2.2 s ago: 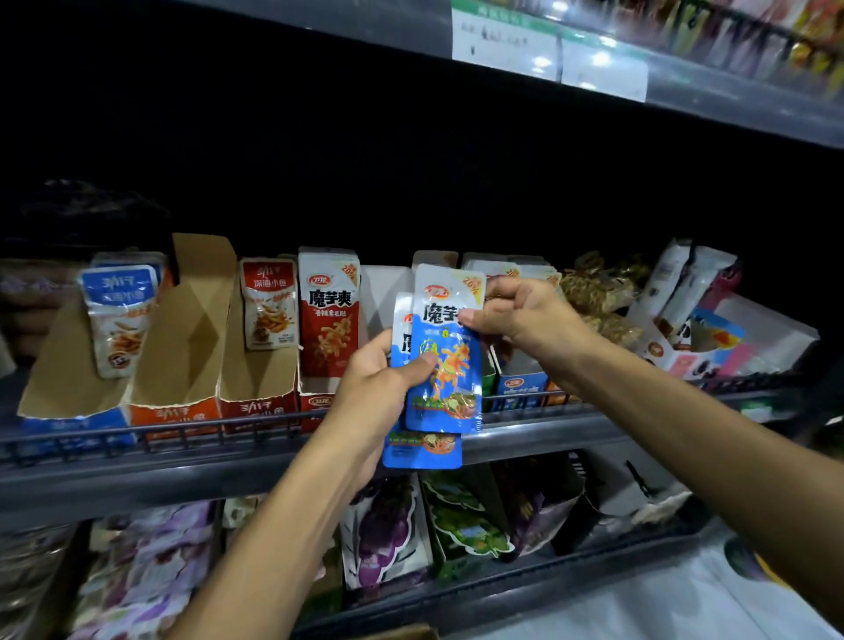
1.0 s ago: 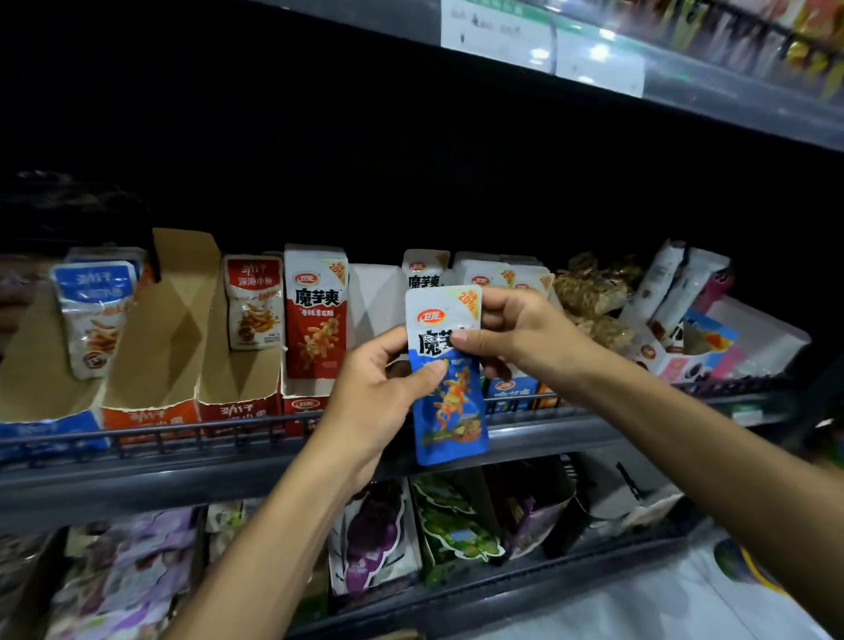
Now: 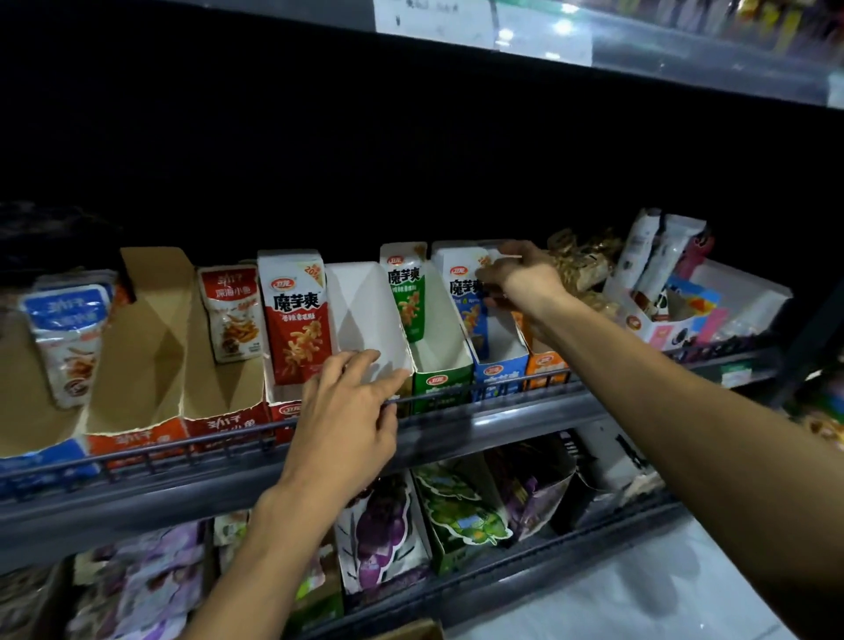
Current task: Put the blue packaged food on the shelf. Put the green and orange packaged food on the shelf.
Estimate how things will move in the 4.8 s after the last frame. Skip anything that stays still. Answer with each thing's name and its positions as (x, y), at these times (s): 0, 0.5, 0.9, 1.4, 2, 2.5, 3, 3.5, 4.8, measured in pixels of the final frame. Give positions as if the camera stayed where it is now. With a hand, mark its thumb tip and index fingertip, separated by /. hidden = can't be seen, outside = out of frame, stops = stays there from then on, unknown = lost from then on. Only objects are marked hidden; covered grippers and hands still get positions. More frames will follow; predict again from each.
stack of blue konjac snack packets: hidden outside outside outside outside outside outside outside (264, 577)
left hand: (394, 401)/(405, 355) (331, 491)/(281, 401) outside outside outside outside outside outside (333, 551)/(295, 503)
right hand: (482, 274)/(499, 256) (430, 447)/(480, 374) outside outside outside outside outside outside (349, 535)/(320, 511)

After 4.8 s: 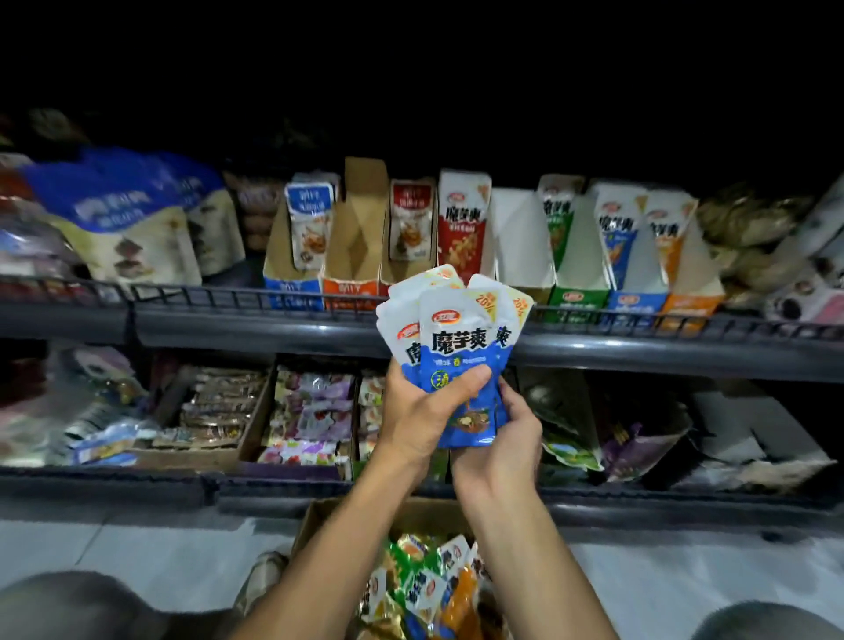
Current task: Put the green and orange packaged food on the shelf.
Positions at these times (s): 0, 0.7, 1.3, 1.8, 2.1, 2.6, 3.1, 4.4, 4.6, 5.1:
stack of blue konjac snack packets: (455, 356) (493, 321) (516, 281) (490, 277) (490, 279) (491, 281) (504, 278) (495, 271) stops
blue konjac snack packet: (460, 363) (494, 315) (642, 239) (623, 228) (623, 227) (626, 233) (612, 215) hidden hidden hidden
blue konjac snack packet: hidden hidden (517, 278) (490, 272) (491, 274) (492, 276) (508, 266) (641, 206) (636, 220) (625, 234)
left hand: (485, 374)/(461, 340) (524, 306)/(524, 297) (537, 268)/(530, 261) (511, 256)/(502, 256) (510, 259)/(503, 256) (512, 260)/(505, 256) (527, 244)/(524, 245) (513, 264)/(503, 249) stops
right hand: (487, 381)/(467, 363) (500, 333)/(513, 284) (639, 230)/(645, 226) (635, 234)/(641, 223) (635, 233)/(640, 218) (634, 251)/(672, 211) (505, 261)/(518, 224) (655, 214)/(658, 208) (643, 231)/(648, 227) (644, 237)/(674, 233)

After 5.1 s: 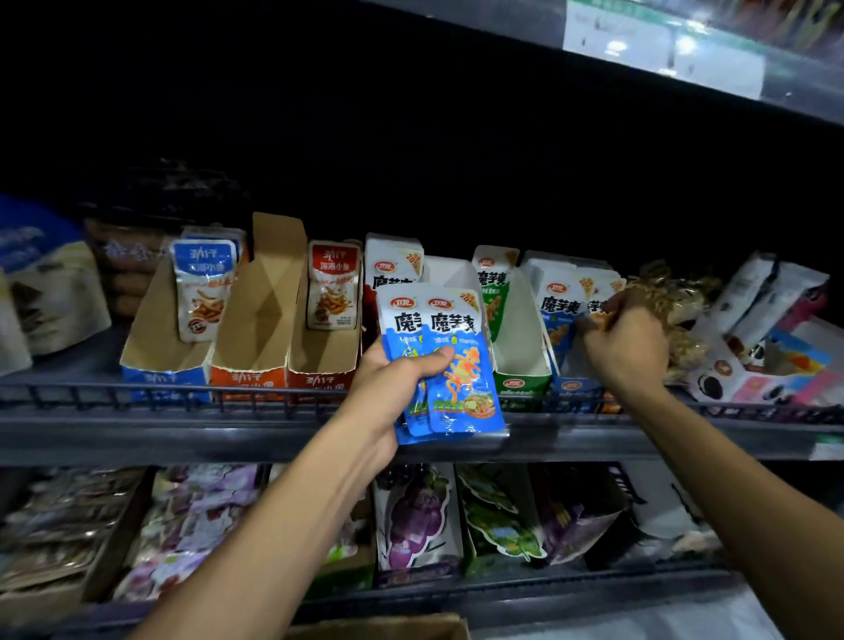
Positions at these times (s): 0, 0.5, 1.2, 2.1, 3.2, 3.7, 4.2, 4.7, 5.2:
stack of blue konjac snack packets: (433, 363) (448, 366) (437, 363) (443, 362) (445, 368) (451, 366) (457, 363) (455, 361) (442, 360)
blue konjac snack packet: (563, 314) (564, 295) hidden hidden hidden hidden hidden hidden hidden
blue konjac snack packet: (456, 360) (506, 341) (566, 320) hidden hidden hidden hidden hidden hidden
blue konjac snack packet: hidden (448, 364) (439, 360) (582, 294) (577, 314) hidden hidden hidden hidden
blue konjac snack packet: hidden hidden hidden (445, 362) (498, 358) (595, 299) (575, 321) hidden hidden
blue konjac snack packet: hidden hidden hidden hidden (447, 369) (452, 366) (460, 364) (549, 314) (570, 325)
left hand: (456, 354)/(443, 334) (469, 351)/(464, 335) (461, 351)/(453, 335) (449, 360)/(452, 331) (468, 364)/(466, 330) (449, 362)/(456, 328) (463, 363)/(461, 334) (463, 358)/(463, 333) (450, 354)/(446, 325)
right hand: (581, 317)/(609, 314) (522, 320)/(533, 318) (577, 329)/(596, 315) (606, 291)/(614, 280) (495, 339)/(491, 335) (603, 298)/(607, 279) (595, 327)/(614, 329) (586, 293)/(579, 295) (582, 324)/(601, 311)

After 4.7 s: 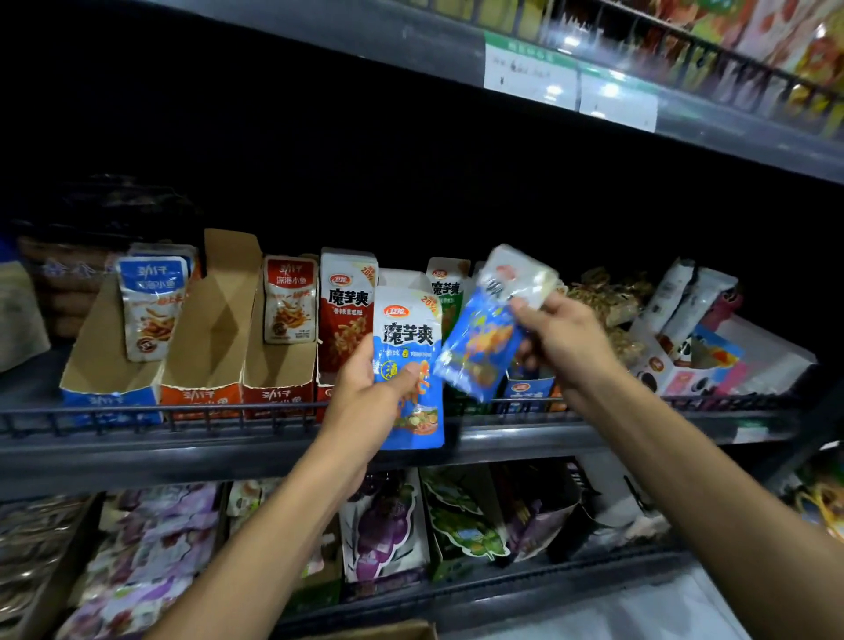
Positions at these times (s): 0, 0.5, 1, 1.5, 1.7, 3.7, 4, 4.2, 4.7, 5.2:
stack of blue konjac snack packets: (407, 369) (396, 368) (402, 372) (409, 372) (444, 371) hidden hidden hidden hidden hidden
blue konjac snack packet: (494, 322) (518, 331) (517, 329) (517, 329) hidden hidden hidden hidden hidden hidden
left hand: (415, 366)/(414, 343) (403, 363)/(399, 336) (408, 369)/(408, 345) (415, 382)/(419, 347) (448, 387)/(456, 352) outside outside outside outside outside
right hand: (527, 301)/(522, 303) (529, 329)/(546, 317) (481, 409)/(510, 398) (491, 355)/(503, 358) (464, 336)/(462, 322) unknown

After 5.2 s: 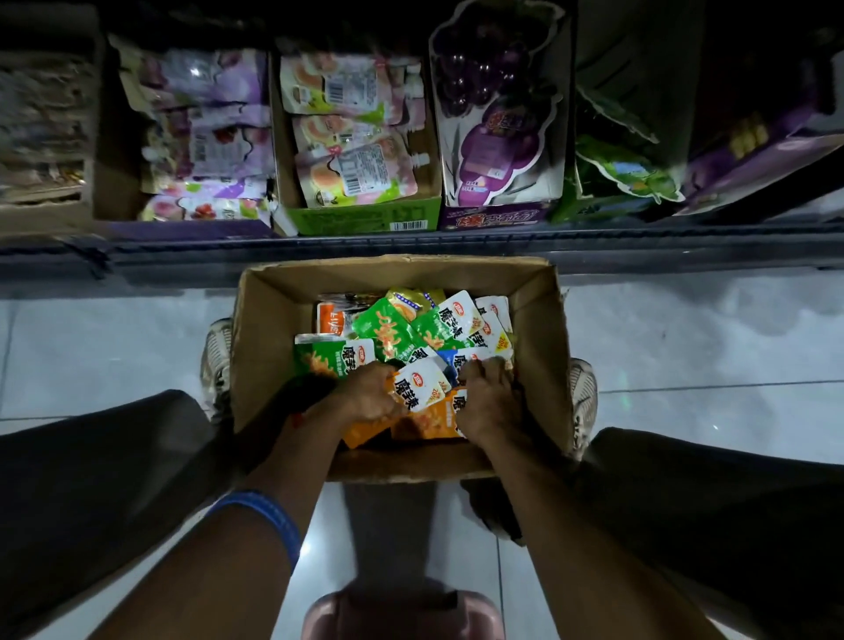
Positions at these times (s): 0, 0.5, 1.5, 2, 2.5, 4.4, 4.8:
stack of orange and green snack packets: (393, 402) (389, 351) (350, 362) (327, 372) (327, 370) (387, 372) (403, 341)
orange konjac snack packet: (435, 417) (435, 396) (349, 362) (325, 372) (323, 369) hidden hidden
green konjac snack packet: hidden hidden hidden hidden hidden (384, 397) (384, 358)
left hand: (407, 414)/(403, 385) (405, 350)/(404, 340) (370, 373)/(366, 349) (350, 377)/(337, 355) (347, 373)/(332, 351) (414, 361)/(412, 350) (421, 350)/(402, 327)
right hand: (462, 413)/(466, 372) (460, 390)/(454, 366) (457, 374)/(481, 342) (403, 357)/(416, 350) (433, 386)/(430, 380) (416, 348)/(396, 322) (432, 277)/(415, 290)

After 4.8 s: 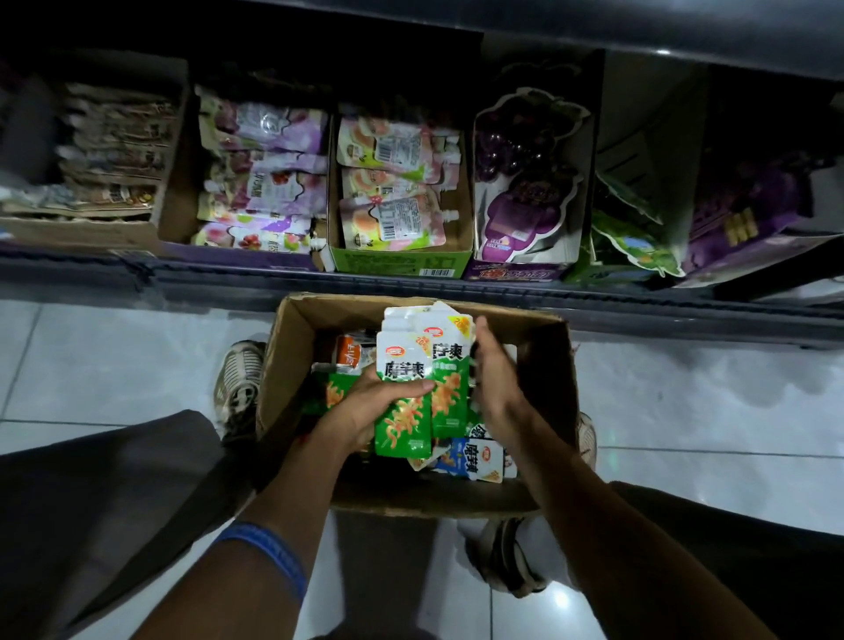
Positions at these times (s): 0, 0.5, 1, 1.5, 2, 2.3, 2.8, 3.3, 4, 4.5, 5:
stack of orange and green snack packets: (419, 379) (423, 358) (317, 307) (335, 341) (393, 353) (473, 276) outside outside outside hidden outside
green konjac snack packet: (342, 391) (342, 391) (373, 378) (407, 363) (454, 364) (615, 314) hidden hidden outside hidden hidden
green konjac snack packet: (404, 393) (425, 374) (314, 307) (334, 338) (391, 345) (472, 265) outside hidden outside hidden outside
left hand: (440, 389)/(422, 365) (453, 382)/(439, 352) (349, 339)/(336, 309) (362, 358)/(348, 328) (437, 360)/(423, 331) (537, 295)/(493, 251) outside unknown
right hand: (458, 321)/(438, 331) (479, 385)/(425, 381) (366, 396)/(369, 383) (432, 334)/(424, 335) (454, 315)/(447, 293) (570, 208)/(612, 139) outside unknown

